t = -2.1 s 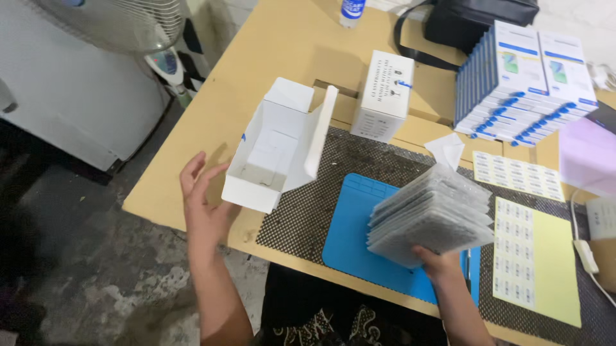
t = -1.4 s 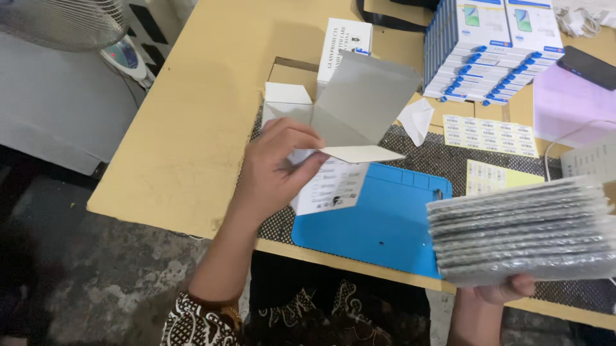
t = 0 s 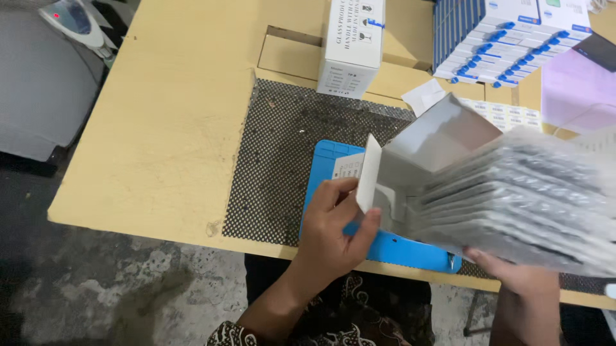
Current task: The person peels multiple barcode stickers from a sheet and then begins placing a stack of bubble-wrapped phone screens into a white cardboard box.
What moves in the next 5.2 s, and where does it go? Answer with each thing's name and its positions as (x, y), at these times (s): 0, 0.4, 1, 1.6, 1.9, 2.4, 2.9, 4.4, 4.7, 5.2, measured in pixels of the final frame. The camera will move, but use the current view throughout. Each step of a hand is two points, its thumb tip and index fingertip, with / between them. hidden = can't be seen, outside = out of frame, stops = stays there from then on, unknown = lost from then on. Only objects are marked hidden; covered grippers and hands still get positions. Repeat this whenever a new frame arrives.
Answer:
white glass-products box: (390, 178) (451, 187) (424, 195) (387, 194) (383, 199) (369, 200) (385, 201) (387, 207) (379, 207) (381, 203)
stack of bubble-wrapped phone screens: (515, 202) (509, 230) (439, 214) (385, 203) (380, 209) (372, 211) (390, 212) hidden hidden hidden
left hand: (380, 216)/(378, 196) (453, 233)/(449, 207) (455, 227)/(431, 184) (319, 189)/(311, 211) (310, 203)/(290, 228) (287, 186)/(303, 184) (342, 202)/(332, 154) (352, 255)/(362, 206) (350, 244)/(361, 232) (353, 244)/(365, 216)
right hand: (472, 256)/(483, 217) (468, 279)/(490, 236) (415, 267)/(458, 191) (343, 245)/(366, 173) (344, 251)/(351, 188) (428, 261)/(451, 212) (482, 218)/(438, 179) (410, 254)/(419, 212) (417, 252)/(411, 227) (408, 250)/(415, 227)

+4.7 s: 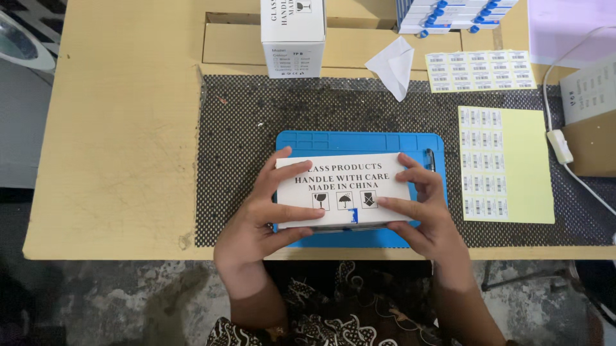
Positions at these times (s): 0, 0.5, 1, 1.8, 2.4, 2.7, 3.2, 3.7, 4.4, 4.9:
white glass-products box: (342, 190) (343, 186) (340, 186) (340, 180) (339, 181) (340, 184) (340, 184) (343, 181) (422, 52) (380, 16)
white glass-products box: (294, 35) (294, 35) (294, 35) (294, 35) (294, 35) (294, 35) (294, 35) (294, 35) (294, 35) (293, 7)
left hand: (314, 235)/(321, 221) (317, 235)/(323, 204) (318, 234)/(320, 212) (322, 229)/(322, 210) (321, 227)/(322, 207) (323, 230)/(324, 213) (322, 231)/(329, 224) (315, 230)/(308, 195) (322, 107)/(318, 68) (295, 90)/(268, 44)
right hand: (389, 230)/(380, 206) (382, 229)/(382, 205) (381, 225)/(378, 209) (395, 213)/(382, 201) (397, 208)/(381, 195) (391, 221)/(377, 206) (373, 217)/(358, 213) (380, 223)/(374, 160) (433, 101)/(474, 62) (367, 57)/(410, 34)

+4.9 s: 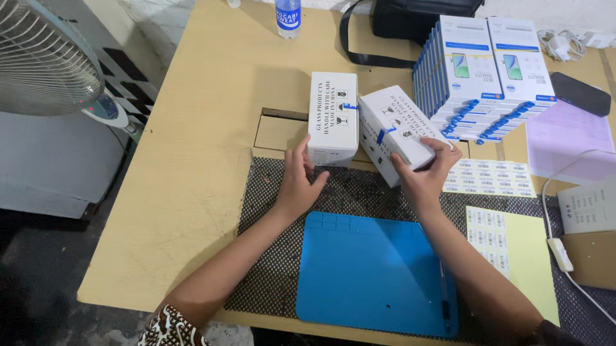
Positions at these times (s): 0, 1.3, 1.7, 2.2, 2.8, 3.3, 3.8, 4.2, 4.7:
white glass-products box: (402, 133) (367, 120) stops
white glass-products box: (333, 117) (312, 102) stops
white glass-products box with blue tape: (587, 207) (587, 207) (587, 207) outside outside outside outside stops
left hand: (326, 178)/(310, 142) (352, 218)/(370, 202) (427, 264)/(444, 253) outside/(613, 178) outside outside (614, 244)/outside outside outside
right hand: (389, 161)/(426, 148) (408, 230)/(399, 218) (528, 279)/(521, 275) (533, 292)/(525, 288) (529, 293)/(520, 291) (527, 294)/(521, 290) (526, 294)/(520, 291) (527, 293)/(519, 289) (550, 300)/(543, 295)

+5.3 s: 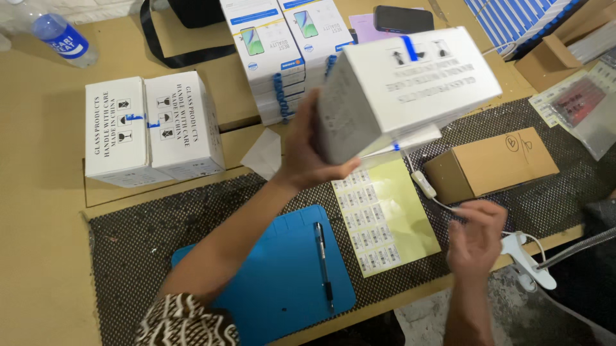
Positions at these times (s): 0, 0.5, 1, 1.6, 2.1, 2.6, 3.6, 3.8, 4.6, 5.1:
white glass-products box: (183, 125) (183, 125) (183, 125) (183, 125) (183, 125) (179, 121) (151, 73) stops
white glass-products box: (117, 131) (117, 131) (117, 131) (117, 131) (117, 131) (138, 183) (99, 116) stops
white glass-products box with blue tape: (409, 88) (58, 279) outside outside outside outside outside outside outside outside
white glass-products box with blue tape: (397, 147) (158, 281) (26, 338) (57, 322) outside stops
brown cardboard box: (493, 164) (459, 168) (354, 193) (31, 134) (57, 124) (83, 115) (30, 46) (44, 61) stops
left hand: (355, 172)/(324, 99) (108, 345)/(12, 332) outside outside (87, 335)/(70, 292) (155, 183)/(76, 137) (121, 127)/(53, 105) (156, 209)/(118, 177) outside outside
right hand: (453, 222)/(455, 215) (472, 194)/(458, 140) (383, 226)/(363, 176) (71, 151)/(7, 166) (151, 160)/(65, 100) (198, 177)/(202, 102) (190, 137)/(200, 88) (163, 203)/(163, 183) (17, 333)/(17, 259) outside

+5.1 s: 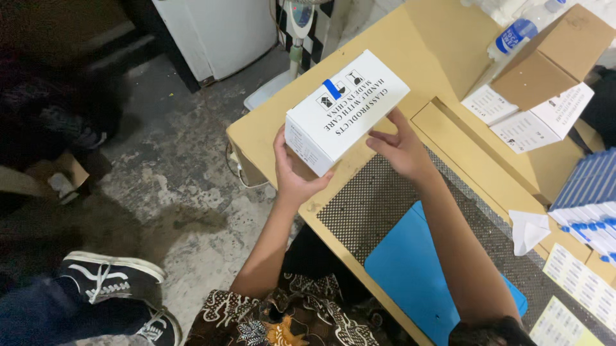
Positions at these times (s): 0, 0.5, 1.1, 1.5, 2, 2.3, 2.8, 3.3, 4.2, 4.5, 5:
white glass-products box with blue tape: (345, 111) (382, 165) (480, 188) (418, 148) (397, 151) (418, 147) (418, 147) (418, 147) (383, 148) stops
white glass-products box with blue tape: (365, 149) (365, 149) (365, 149) (365, 149) (328, 125) (298, 137) (352, 131) (352, 121) (343, 111) stops
left hand: (335, 177)/(290, 131) (362, 235)/(311, 172) (395, 154)/(433, 165) (322, 200)/(316, 182) (313, 159)/(285, 105) (250, 134)/(267, 75) (305, 103)/(307, 87) (315, 119)/(327, 112) (328, 132)/(331, 108) (323, 129)/(328, 105) (374, 196)/(373, 191)
right hand: (365, 147)/(389, 107) (407, 191)/(412, 147) (453, 236)/(542, 180) (403, 190)/(438, 153) (389, 202)/(397, 174) (380, 218)/(398, 165) (349, 186)/(369, 135) (341, 192)/(360, 135) (355, 202)/(375, 172) (351, 200)/(377, 174) (452, 266)/(452, 250)

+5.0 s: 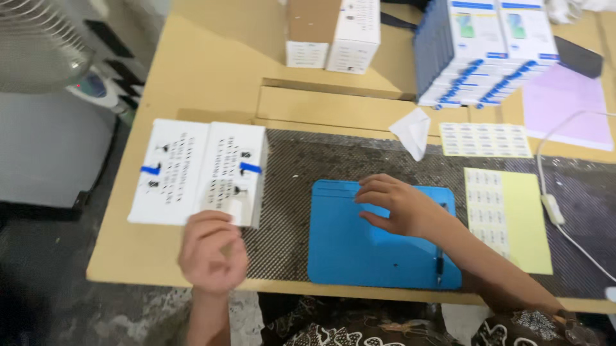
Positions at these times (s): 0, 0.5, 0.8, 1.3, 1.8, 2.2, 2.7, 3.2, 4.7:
black pen: (440, 252) (440, 252) (440, 252) (440, 252) (454, 214) (440, 156) (439, 157) (428, 161) (428, 161)
half-used yellow barcode sticker sheet: (506, 219) (506, 219) (506, 219) (551, 198) (553, 208) (565, 208) (565, 238) (566, 238) (544, 279)
left hand: (238, 243)/(234, 239) (380, 246)/(377, 243) (428, 232)/(425, 227) (429, 216)/(437, 214) (425, 194)/(434, 197) (405, 159)/(410, 152) (416, 167)/(430, 162) (467, 255)/(474, 212) (450, 235)/(455, 217)
right hand: (364, 222)/(355, 209) (477, 217)/(477, 205) (508, 205)/(512, 193) (486, 203)/(505, 180) (492, 200)/(511, 190) (522, 184)/(504, 188) (528, 207)/(522, 189) (537, 175)/(548, 171) (463, 258)/(473, 241)

